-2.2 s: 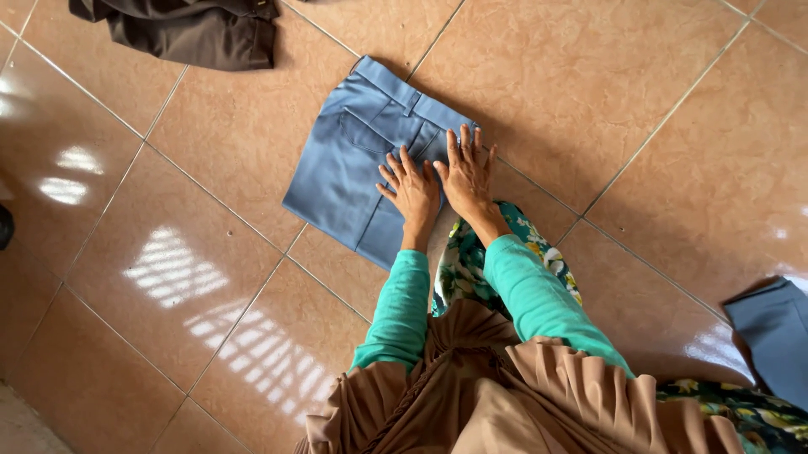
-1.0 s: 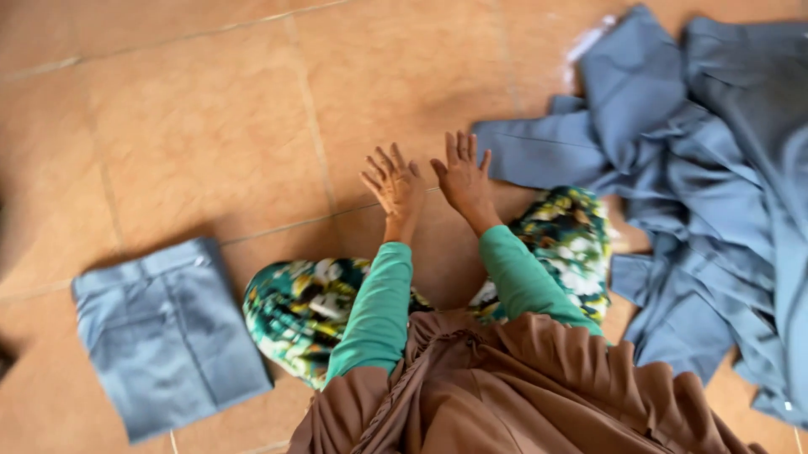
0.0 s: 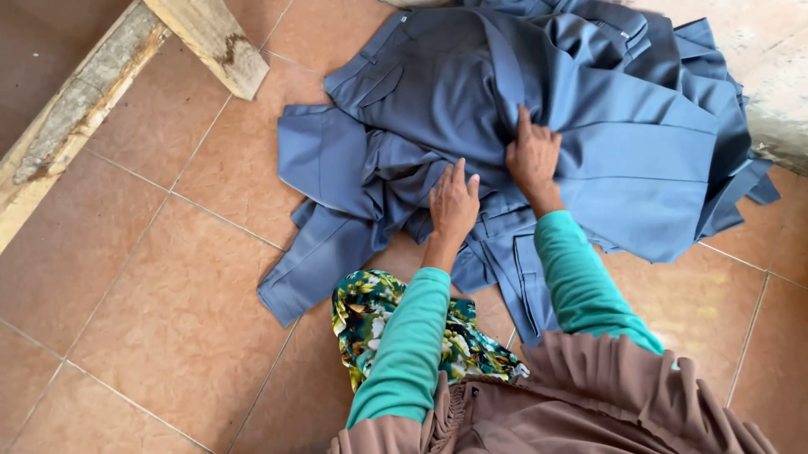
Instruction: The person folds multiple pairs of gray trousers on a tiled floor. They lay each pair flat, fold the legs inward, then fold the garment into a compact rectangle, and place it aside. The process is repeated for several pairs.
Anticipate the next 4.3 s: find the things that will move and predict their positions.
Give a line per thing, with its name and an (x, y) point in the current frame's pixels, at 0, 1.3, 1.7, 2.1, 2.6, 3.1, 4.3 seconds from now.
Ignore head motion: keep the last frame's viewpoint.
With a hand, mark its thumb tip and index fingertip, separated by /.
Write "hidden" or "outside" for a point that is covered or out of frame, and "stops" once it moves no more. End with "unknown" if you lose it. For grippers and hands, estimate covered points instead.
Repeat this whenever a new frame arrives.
blue-gray trousers: (543, 126) (458, 212) (430, 234) (395, 243) (361, 251) (264, 306) (191, 407)
left hand: (476, 177)/(461, 158) (398, 195)/(400, 194) (359, 180)/(349, 194) (257, 181)/(270, 195) (227, 306)/(244, 308) (181, 448)/(199, 444) outside/(201, 442)
right hand: (513, 143)/(522, 106) (411, 123)/(436, 124) (376, 230)/(380, 230) (365, 246)/(372, 233) (327, 271)/(335, 266) (254, 364)/(257, 358) (259, 390)/(260, 393)

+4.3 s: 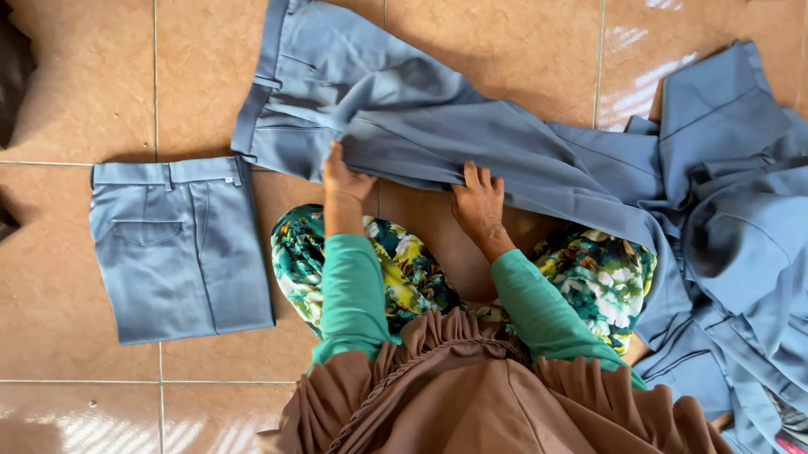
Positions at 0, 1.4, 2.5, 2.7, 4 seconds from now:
blue-gray trousers: (454, 136) (385, 126) (381, 128) (380, 129) (365, 133)
left hand: (330, 135)/(352, 143) (353, 130)/(354, 136) (249, 127)/(260, 145) (267, 136)/(253, 167) (407, 157)/(392, 124)
right hand: (459, 185)/(459, 188) (441, 190)/(450, 181) (467, 215)/(469, 207) (484, 217)/(465, 198) (536, 151)/(561, 141)

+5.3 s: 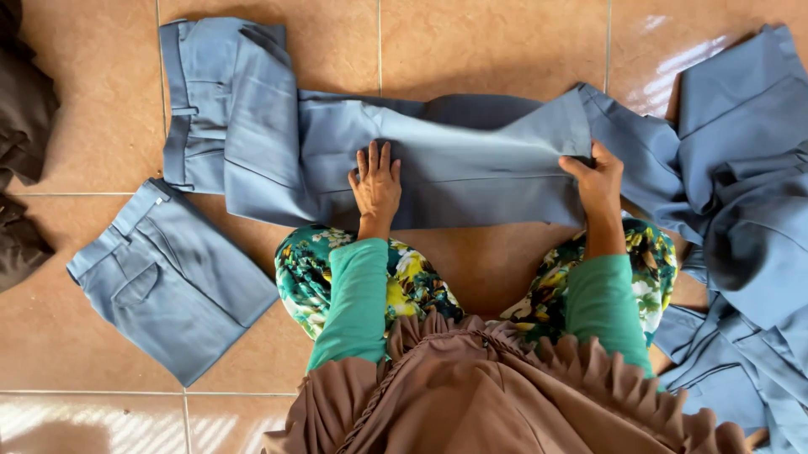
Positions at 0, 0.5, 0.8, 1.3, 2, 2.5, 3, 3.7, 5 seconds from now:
left hand: (399, 162)/(387, 144) (373, 119)/(372, 98) (379, 121)/(370, 112) (378, 108)/(374, 101) (375, 143)/(372, 134) (379, 211)/(382, 216) (379, 224)/(372, 210) (457, 174)/(451, 147) (424, 174)/(407, 152)
right hand: (561, 164)/(573, 143) (563, 160)/(573, 160) (561, 160)/(570, 163) (571, 159)/(577, 163) (566, 156)/(581, 148) (562, 169)/(577, 156) (555, 167)/(568, 153) (463, 165)/(467, 141) (486, 171)/(495, 146)

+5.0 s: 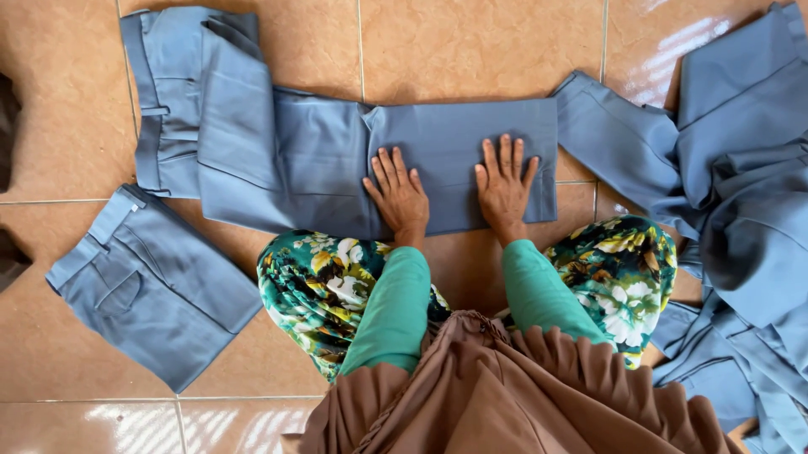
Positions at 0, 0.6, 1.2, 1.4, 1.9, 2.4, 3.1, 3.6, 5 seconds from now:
blue-gray trousers: (338, 154) (338, 154) (338, 154) (340, 155) (387, 157) (382, 140) (347, 129) (348, 134) (359, 144)
left hand: (412, 171)/(394, 149) (411, 167)/(393, 145) (414, 178)/(399, 155) (415, 182)/(395, 160) (473, 186)/(456, 164) (543, 185)/(545, 174) (373, 153)/(363, 151) (353, 169)/(340, 157) (444, 169)/(447, 142)
right hand: (478, 166)/(487, 140) (481, 163)/(491, 138) (529, 163)/(567, 136) (525, 160)/(557, 147) (609, 157)/(615, 127) (557, 146)/(584, 105) (475, 150)/(473, 136) (530, 165)/(550, 140) (470, 169)/(484, 141)

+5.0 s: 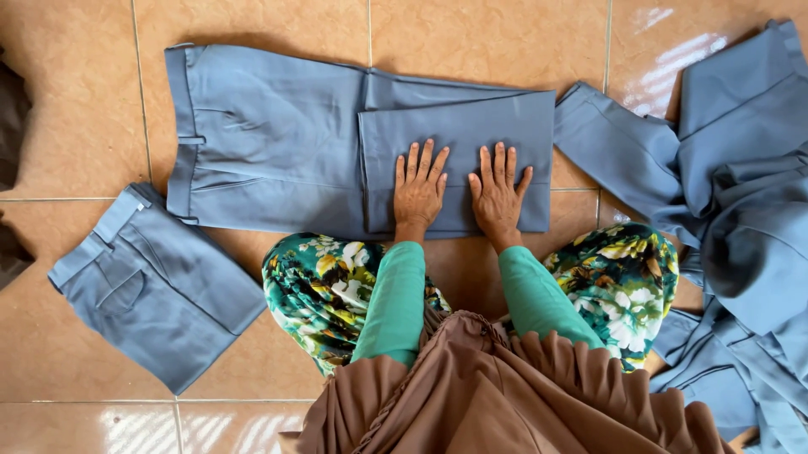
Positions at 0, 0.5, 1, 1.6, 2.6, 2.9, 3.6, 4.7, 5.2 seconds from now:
blue-gray trousers: (360, 149) (360, 149) (360, 149) (360, 149) (360, 149) (360, 149) (370, 150) (466, 157) (458, 161)
left hand: (445, 175)/(447, 147) (431, 171)/(419, 145) (436, 153)/(428, 125) (444, 133)/(444, 104) (431, 176)/(424, 149) (446, 187)/(440, 161) (424, 191)/(411, 169) (419, 150)/(448, 152) (403, 175)/(386, 158)
right hand: (471, 174)/(484, 147) (467, 172)/(472, 145) (477, 154)/(491, 126) (486, 131)/(500, 105) (488, 169)/(502, 144) (462, 184)/(469, 157) (542, 177)/(558, 155) (463, 174)/(467, 146) (510, 183)/(506, 166)

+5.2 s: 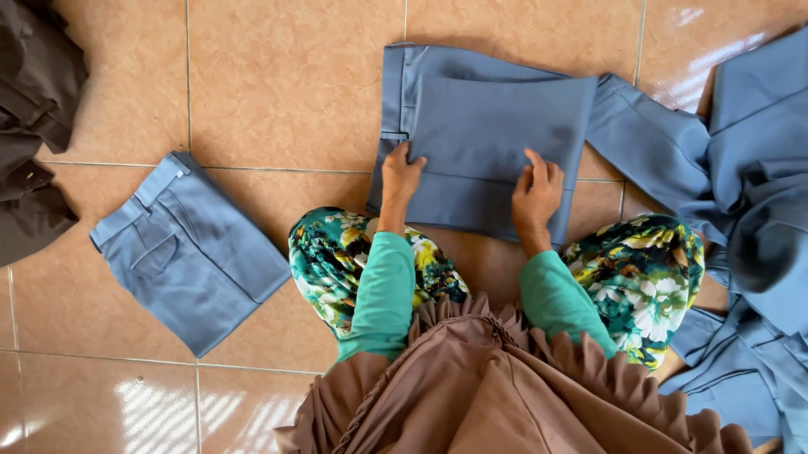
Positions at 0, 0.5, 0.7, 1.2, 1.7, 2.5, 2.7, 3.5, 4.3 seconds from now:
blue-gray trousers: (480, 145) (479, 141) (475, 139) (475, 139) (475, 139) (475, 139) (475, 139) (474, 134) (444, 153)
left hand: (424, 159)/(409, 143) (399, 168)/(382, 154) (412, 171)/(387, 147) (457, 171)/(442, 146) (454, 154)/(441, 129) (481, 128)/(483, 100) (469, 125)/(466, 96) (404, 157)/(372, 138) (398, 171)/(385, 168)
right hand: (530, 168)/(527, 150) (528, 169)/(524, 154) (531, 170)/(528, 152) (501, 175)/(513, 149) (507, 164)/(523, 140) (505, 126)/(520, 101) (539, 147)/(561, 125) (482, 203)/(508, 166) (494, 226)/(475, 182)

